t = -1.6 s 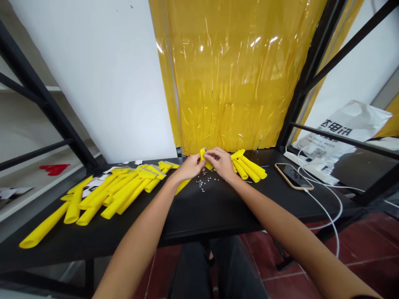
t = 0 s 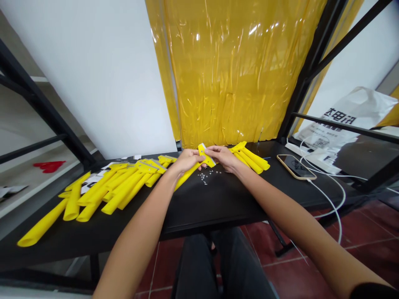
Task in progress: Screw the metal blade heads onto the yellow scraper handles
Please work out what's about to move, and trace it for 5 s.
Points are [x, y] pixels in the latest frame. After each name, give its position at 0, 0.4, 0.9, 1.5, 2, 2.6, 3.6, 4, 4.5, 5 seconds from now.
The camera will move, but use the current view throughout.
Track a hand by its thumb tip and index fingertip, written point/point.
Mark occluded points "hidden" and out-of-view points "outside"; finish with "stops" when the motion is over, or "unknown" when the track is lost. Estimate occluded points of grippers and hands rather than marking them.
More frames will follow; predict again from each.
yellow scraper with metal blade: [194, 168] [192, 165] [190, 162] [186, 154] [185, 164] [187, 166] [186, 168] stops
small screwdriver: hidden hidden hidden hidden hidden hidden [233, 172] [233, 172] [213, 157] [209, 144]
left hand: [207, 159]/[208, 159] [203, 158]/[205, 154] [203, 161]/[204, 148] [197, 151]/[196, 155] [196, 152]/[197, 152] [202, 154]/[202, 153] [206, 159]/[205, 163] [199, 154]/[198, 155] stops
right hand: [204, 153]/[204, 153] [203, 158]/[204, 159] [204, 154]/[208, 157] [212, 160]/[211, 160] [214, 165]/[212, 165] [205, 152]/[204, 151] [202, 160]/[205, 156] [219, 166]/[221, 162] [216, 148]/[217, 150] [216, 139]/[216, 138]

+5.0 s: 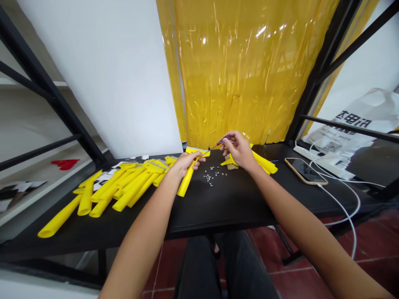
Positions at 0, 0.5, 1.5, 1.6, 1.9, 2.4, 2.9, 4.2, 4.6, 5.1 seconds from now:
small screwdriver: [217, 145] [215, 148] [215, 153] [214, 153] [215, 155] [215, 156] [218, 150] stops
left hand: [203, 155]/[203, 155] [203, 155]/[202, 155] [200, 155]/[200, 158] [199, 155]/[199, 159] [199, 157]/[199, 161] [201, 160]/[203, 162] [198, 149]/[198, 157] [193, 143]/[199, 153] [198, 150]/[197, 157] [197, 150]/[198, 154]
right hand: [223, 140]/[224, 139] [218, 149]/[217, 147] [215, 154]/[217, 155] [214, 155]/[216, 154] [216, 154]/[218, 156] [214, 157]/[215, 155] [217, 151]/[218, 151] [218, 149]/[218, 154] [217, 149]/[219, 156] [217, 146]/[221, 157]

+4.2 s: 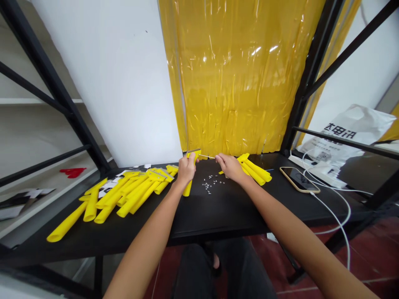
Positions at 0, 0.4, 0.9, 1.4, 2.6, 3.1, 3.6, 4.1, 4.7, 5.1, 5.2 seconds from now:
yellow scraper with metal blade: [190, 172] [190, 171] [191, 171] [191, 173] [197, 176] [199, 176] [198, 174] [201, 173] [191, 167] stops
small screwdriver: [213, 158] [213, 158] [213, 160] hidden [224, 177] hidden hidden hidden [217, 180] [218, 174] [217, 175]
left hand: [192, 154]/[198, 162] [197, 159]/[197, 166] [196, 159]/[198, 163] [200, 161]/[198, 164] [211, 167]/[207, 162] [214, 170]/[211, 165] [213, 173]/[211, 169] [214, 177]/[213, 160] [201, 160]/[199, 163] stops
right hand: [216, 158]/[216, 163] [215, 159]/[217, 165] [215, 156]/[219, 166] [225, 173]/[227, 174] [218, 161]/[219, 159] [209, 168]/[209, 167] [209, 169]/[210, 168] [213, 165]/[213, 165] [215, 175]/[213, 175] [219, 178]/[216, 179] [221, 182]/[220, 182]

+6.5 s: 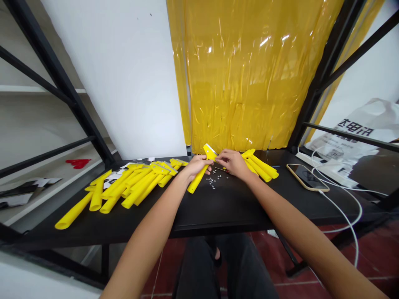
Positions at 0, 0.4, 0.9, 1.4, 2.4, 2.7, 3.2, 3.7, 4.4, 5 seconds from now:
small screwdriver: [224, 169] [227, 170] [227, 170] [225, 159] [223, 148] [218, 158] [219, 158] [223, 155] [221, 150] [223, 151]
left hand: [215, 162]/[214, 162] [219, 161]/[215, 163] [212, 159]/[210, 162] [205, 154]/[203, 157] [211, 158]/[208, 161] [214, 160]/[210, 164] [215, 159]/[210, 158] [215, 163]/[214, 152] [213, 160]/[216, 157] [207, 152]/[200, 151]
right hand: [216, 160]/[216, 162] [215, 161]/[216, 157] [219, 163]/[217, 160] [228, 162]/[228, 163] [221, 150]/[227, 151] [213, 160]/[214, 161] [213, 162]/[214, 164] [216, 159]/[225, 159] [221, 149]/[222, 157] [222, 153]/[220, 153]

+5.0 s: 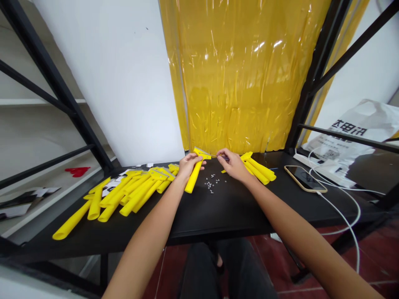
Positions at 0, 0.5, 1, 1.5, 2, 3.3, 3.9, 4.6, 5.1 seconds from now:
yellow scraper with metal blade: [196, 169] [196, 170] [196, 171] [198, 174] [195, 175] [196, 174] [197, 174] [192, 173] [187, 172]
small screwdriver: [219, 156] [219, 157] [219, 157] [220, 158] [217, 159] [218, 158] [218, 160] [216, 156] [254, 153]
left hand: [204, 157]/[198, 156] [205, 158]/[198, 156] [206, 160]/[200, 158] [209, 163]/[202, 161] [205, 163]/[201, 161] [206, 162]/[201, 159] [207, 161]/[201, 160] [200, 162]/[198, 155] [193, 169]/[191, 158]
right hand: [219, 158]/[217, 158] [218, 158]/[216, 158] [217, 158]/[217, 157] [222, 154]/[225, 159] [219, 159]/[220, 161] [219, 159]/[220, 160] [219, 157]/[223, 167] [219, 157]/[220, 162] [249, 158]/[255, 160]

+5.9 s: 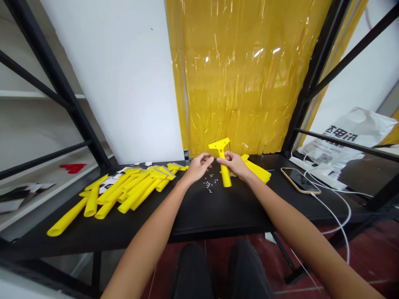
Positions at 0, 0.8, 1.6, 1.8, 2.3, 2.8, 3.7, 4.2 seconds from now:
small screwdriver: [227, 157] [228, 151] [227, 169] [228, 170] [226, 169] [228, 164] [223, 165] hidden
yellow scraper handle: [223, 161] [201, 161] [197, 164] [198, 163] [196, 168] [197, 170] [197, 177] [198, 177]
metal blade strip: hidden [232, 175] [228, 168] [228, 168] [228, 167] [229, 171] [213, 166] [213, 166]
small yellow clamp plate: [227, 171] [227, 171] [227, 171] [234, 179] [239, 182] stops
left hand: [212, 159]/[212, 156] [207, 157]/[206, 151] [202, 158]/[200, 157] [202, 158]/[201, 157] [204, 158]/[204, 161] [205, 161]/[205, 164] [214, 166]/[210, 171] [215, 166]/[209, 173]
right hand: [217, 160]/[223, 160] [226, 153]/[223, 157] [231, 173]/[230, 172] [227, 175]/[234, 175] [231, 172]/[233, 171] [231, 169]/[233, 171] [214, 168]/[213, 168] [213, 168]/[213, 169]

